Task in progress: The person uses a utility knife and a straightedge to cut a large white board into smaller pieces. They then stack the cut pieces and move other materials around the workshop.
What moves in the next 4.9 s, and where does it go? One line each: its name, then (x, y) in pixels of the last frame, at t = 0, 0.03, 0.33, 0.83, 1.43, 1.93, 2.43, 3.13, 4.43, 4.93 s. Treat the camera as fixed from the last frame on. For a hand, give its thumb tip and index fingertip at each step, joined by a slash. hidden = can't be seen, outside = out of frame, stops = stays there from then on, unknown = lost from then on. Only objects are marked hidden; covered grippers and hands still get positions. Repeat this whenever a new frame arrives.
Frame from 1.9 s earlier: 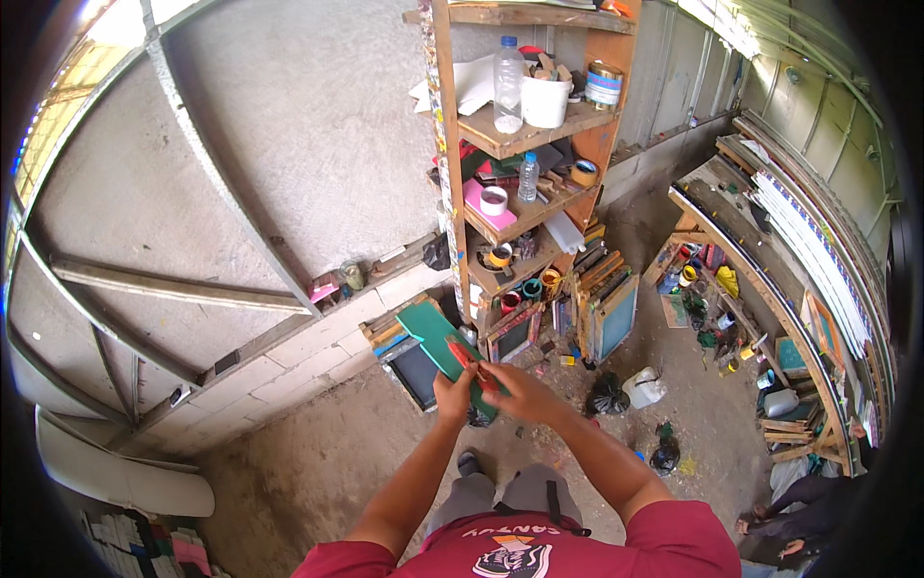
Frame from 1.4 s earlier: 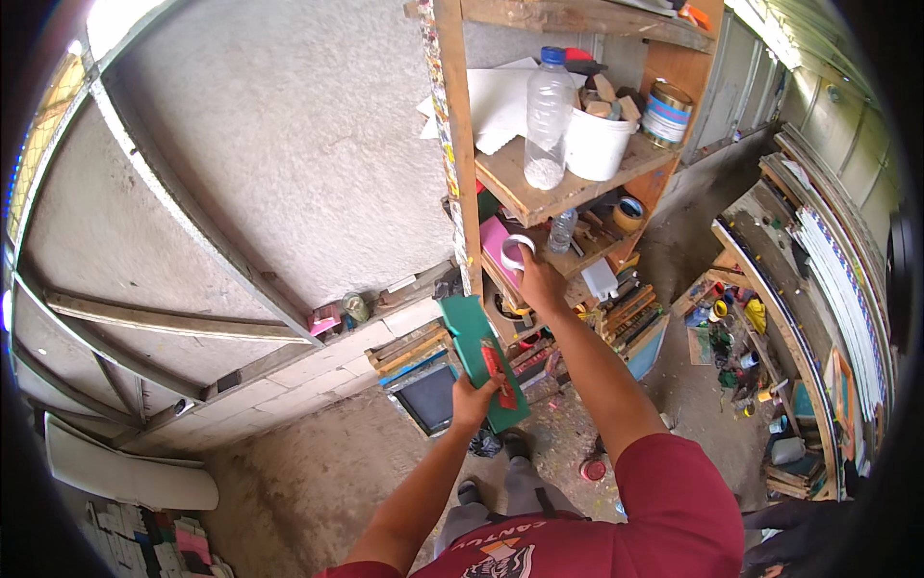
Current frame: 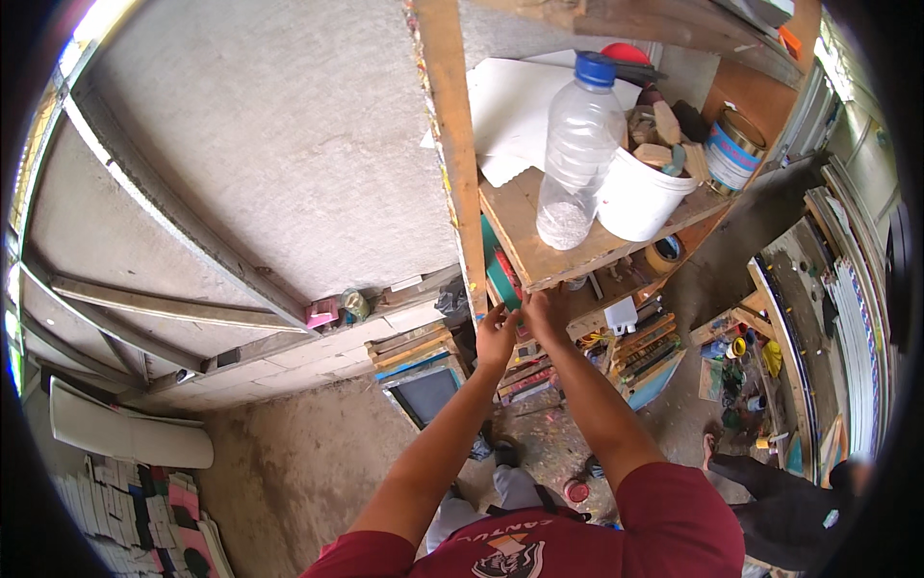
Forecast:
left hand: (517, 308)/(501, 302) (518, 311)/(504, 304) (477, 340)/(475, 332) (343, 542)/(348, 536) outside outside outside outside unknown
right hand: (521, 285)/(532, 277) (522, 285)/(534, 276) (486, 328)/(491, 310) (351, 543)/(333, 531) outside outside outside outside unknown

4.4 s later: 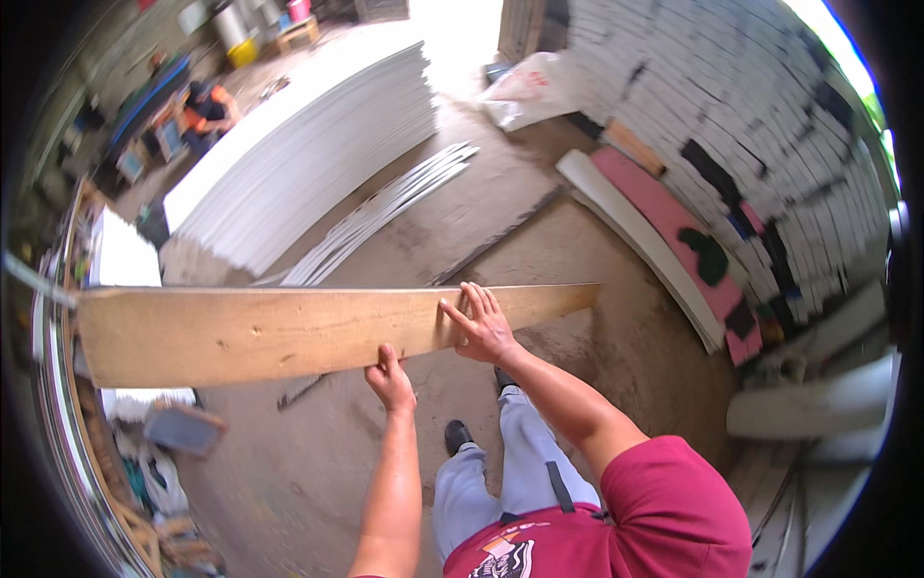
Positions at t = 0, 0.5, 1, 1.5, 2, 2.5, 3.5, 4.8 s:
long light wooden plank: (390, 321) (638, 154) (751, 199) (734, 192) (717, 179) (739, 184) (755, 213) (766, 193)
left hand: (384, 344)/(385, 339) (700, 245)/(671, 216) (794, 310)/(783, 272) (779, 225)/(767, 215) (749, 178)/(732, 172) (782, 171)/(760, 165) (796, 260)/(777, 255) (788, 306)/(774, 296)
right hand: (463, 343)/(441, 300) (661, 306)/(699, 271) (740, 311)/(746, 310) (740, 322)/(756, 298) (746, 283)/(755, 274) (773, 257)/(776, 258) (774, 289)/(778, 280) (770, 322)/(773, 306)

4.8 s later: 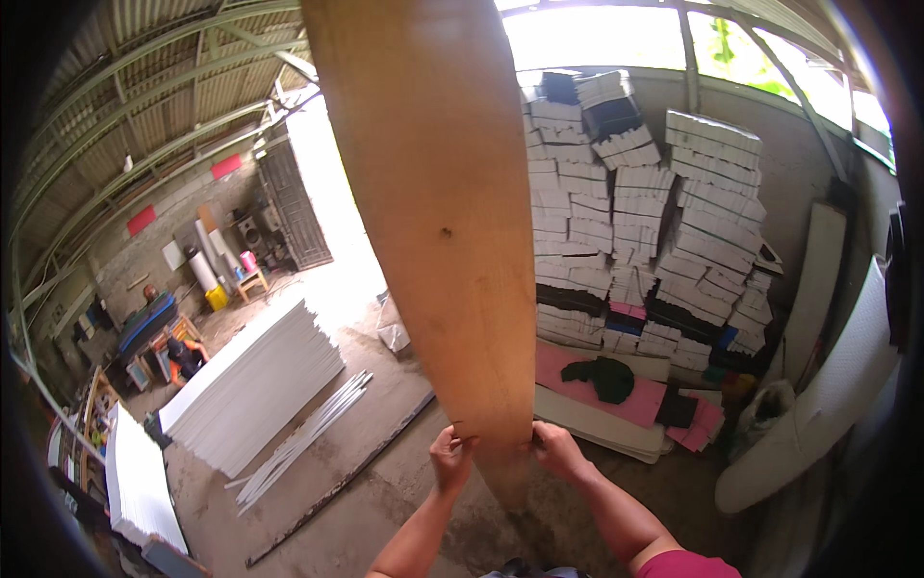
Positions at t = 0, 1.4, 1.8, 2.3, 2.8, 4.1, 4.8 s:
long light wooden plank: (469, 325) (754, 250) (773, 244) (778, 256) (791, 241) (786, 245) (793, 281)
left hand: (475, 433)/(472, 427) (786, 269)/(781, 265) (790, 251)/(788, 250) (793, 250)/(788, 257) (795, 259)/(791, 263) (797, 267)/(785, 258) (755, 289)/(748, 287)
right hand: (527, 446)/(522, 429) (800, 304)/(807, 291) (802, 281)/(809, 270) (799, 281)/(803, 274) (797, 281)/(808, 276) (788, 271)/(804, 263) (751, 292)/(757, 284)

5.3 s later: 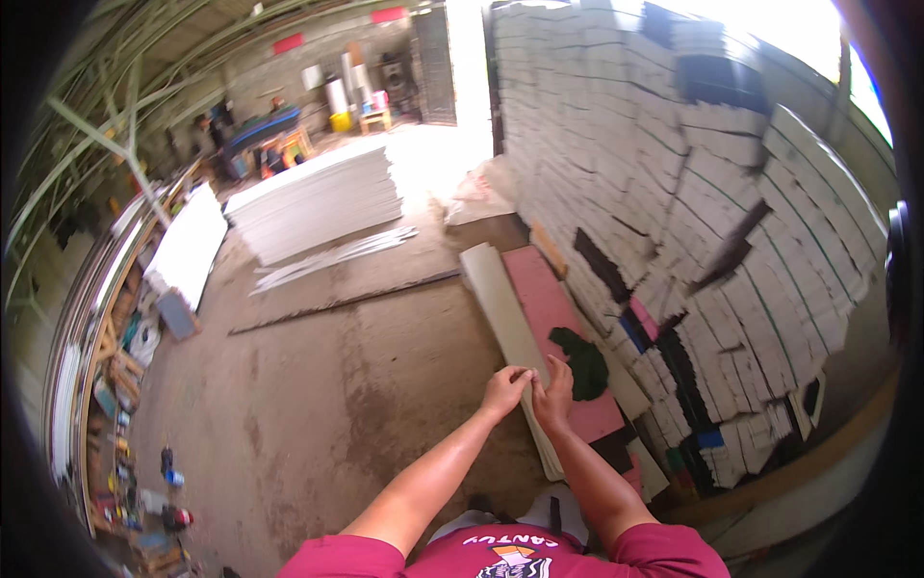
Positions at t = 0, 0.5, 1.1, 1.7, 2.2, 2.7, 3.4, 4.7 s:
long dark metal straightedge: (346, 302) (346, 302) (346, 302) (346, 302) (346, 302) (346, 302) (294, 321) (289, 157)
left hand: (528, 371)/(527, 371) (381, 377)/(385, 381) (323, 353)/(329, 360) (277, 305)/(283, 312) (270, 292)/(277, 299) (283, 318)/(287, 325) (274, 312)/(281, 322) (253, 177)/(262, 175)
right hand: (535, 373)/(552, 357) (386, 371)/(392, 353) (334, 340)/(334, 330) (288, 294)/(290, 286) (275, 293)/(277, 287) (299, 322)/(300, 312) (298, 311)/(295, 304) (270, 216)/(284, 204)

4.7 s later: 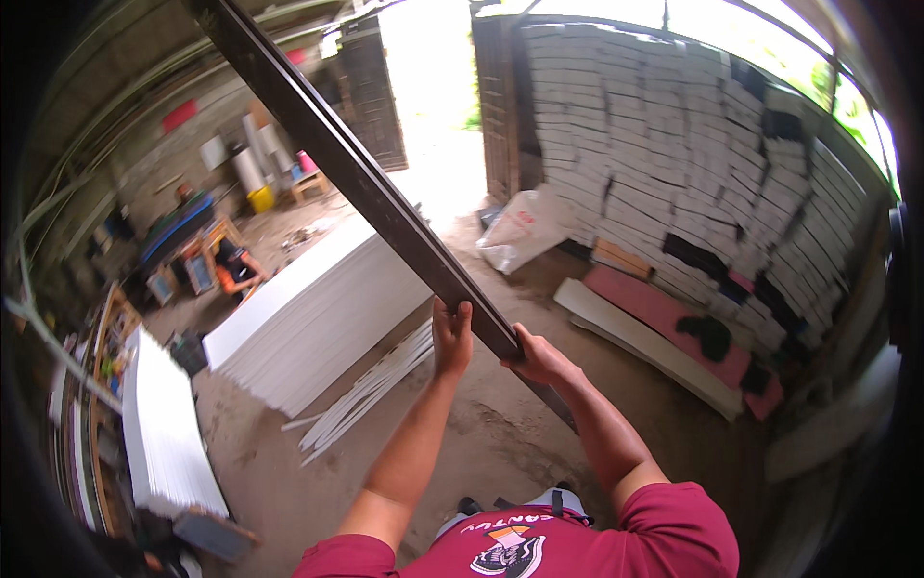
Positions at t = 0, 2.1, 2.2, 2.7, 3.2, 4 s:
long dark metal straightedge: (411, 243) (886, 303) (886, 303) (883, 293) (879, 277) (870, 246)
left hand: (466, 302)/(461, 291) (875, 329)/(877, 316) (877, 327)/(879, 315) (875, 310)/(877, 299) (872, 293)/(874, 283) (861, 277)/(858, 268)
right hand: (502, 363)/(510, 331) (856, 344)/(870, 343) (859, 341)/(872, 339) (862, 320)/(872, 319) (859, 307)/(868, 307) (851, 290)/(857, 290)

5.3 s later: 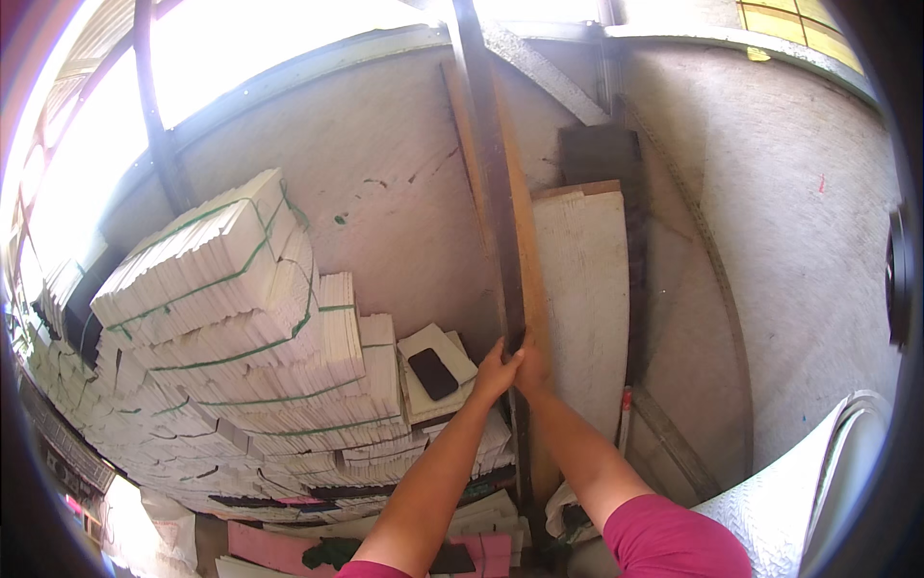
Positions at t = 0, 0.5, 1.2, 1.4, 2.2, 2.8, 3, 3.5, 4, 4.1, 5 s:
long dark metal straightedge: (507, 260) (517, 312) hidden hidden hidden hidden hidden hidden hidden hidden hidden
left hand: (524, 350)/(499, 338) (461, 463)/(448, 450) outside unknown
right hand: (506, 351)/(528, 327) (458, 462)/(463, 437) outside outside unknown

